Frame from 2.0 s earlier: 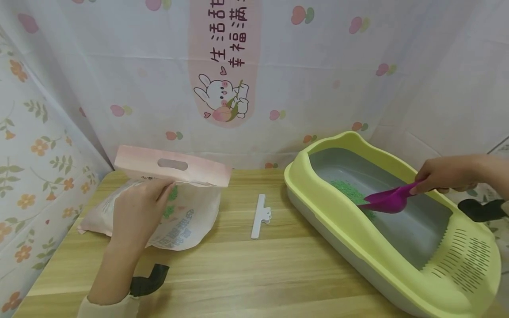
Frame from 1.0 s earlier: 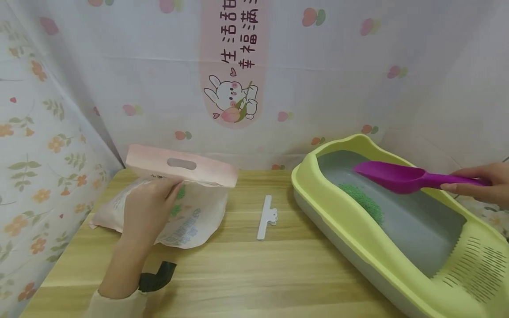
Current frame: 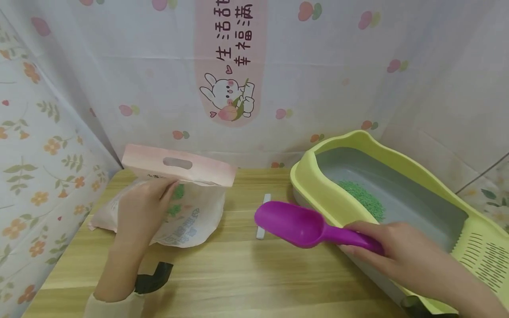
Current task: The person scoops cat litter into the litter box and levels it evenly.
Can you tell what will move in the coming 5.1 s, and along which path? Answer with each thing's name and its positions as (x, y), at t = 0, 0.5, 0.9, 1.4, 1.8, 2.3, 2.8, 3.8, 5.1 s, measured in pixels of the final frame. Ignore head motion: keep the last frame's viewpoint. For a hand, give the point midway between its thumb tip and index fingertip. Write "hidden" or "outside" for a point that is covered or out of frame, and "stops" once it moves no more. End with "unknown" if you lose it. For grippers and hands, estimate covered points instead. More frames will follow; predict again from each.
purple plastic scoop: (309, 229) (234, 226) (206, 224) (192, 220) (183, 215) (173, 212) (169, 211) (166, 209) (178, 209)
right hand: (349, 251) (263, 242) (228, 235) (210, 226) (200, 220) (187, 218) (180, 220) (171, 221) (190, 219)

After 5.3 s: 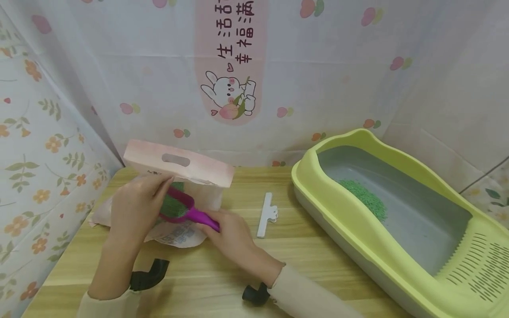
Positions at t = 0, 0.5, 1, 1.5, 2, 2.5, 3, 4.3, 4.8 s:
purple plastic scoop: (183, 208) (204, 215) (233, 225) (301, 217) (368, 202) (407, 197) (405, 211) (393, 199) (390, 196)
right hand: (200, 220) (227, 228) (263, 242) (337, 240) (414, 228) (452, 215) (443, 224) (416, 200) (411, 195)

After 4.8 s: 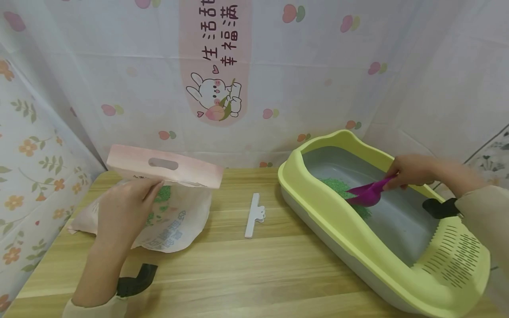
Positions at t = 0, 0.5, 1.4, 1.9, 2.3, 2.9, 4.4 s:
purple plastic scoop: (371, 193) (376, 190) (374, 179) (356, 186) (354, 194) (355, 207) (349, 197)
right hand: (389, 192) (396, 185) (406, 183) (387, 200) (380, 205) (374, 219) (375, 213)

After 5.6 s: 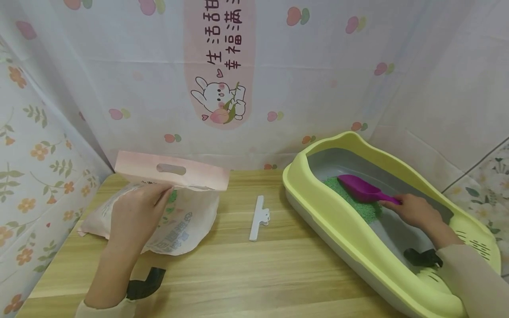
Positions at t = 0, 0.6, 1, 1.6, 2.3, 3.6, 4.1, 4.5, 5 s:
purple plastic scoop: (368, 192) (377, 183) (372, 187) (365, 193) (352, 197) (359, 208) (360, 196) (385, 195) (388, 203)
right hand: (389, 207) (400, 203) unknown

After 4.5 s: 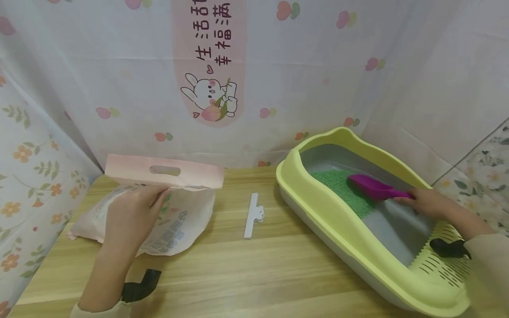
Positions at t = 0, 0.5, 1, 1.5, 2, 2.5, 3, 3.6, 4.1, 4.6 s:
purple plastic scoop: (377, 190) (380, 197) (370, 208) (366, 220) (372, 229) (369, 225) (368, 217) (367, 208) (377, 202) (384, 202)
right hand: (404, 204) (400, 206) (392, 224) (378, 233) (373, 237) (367, 232) unknown

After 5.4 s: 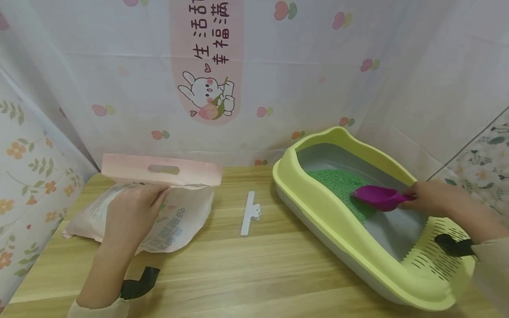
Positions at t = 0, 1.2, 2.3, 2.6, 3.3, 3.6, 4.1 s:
purple plastic scoop: (387, 199) (369, 170) (281, 221) (282, 222) (287, 222) (286, 221) (284, 216)
right hand: (403, 208) (392, 190) (299, 247) (300, 247) (304, 250) (302, 244) (265, 237)

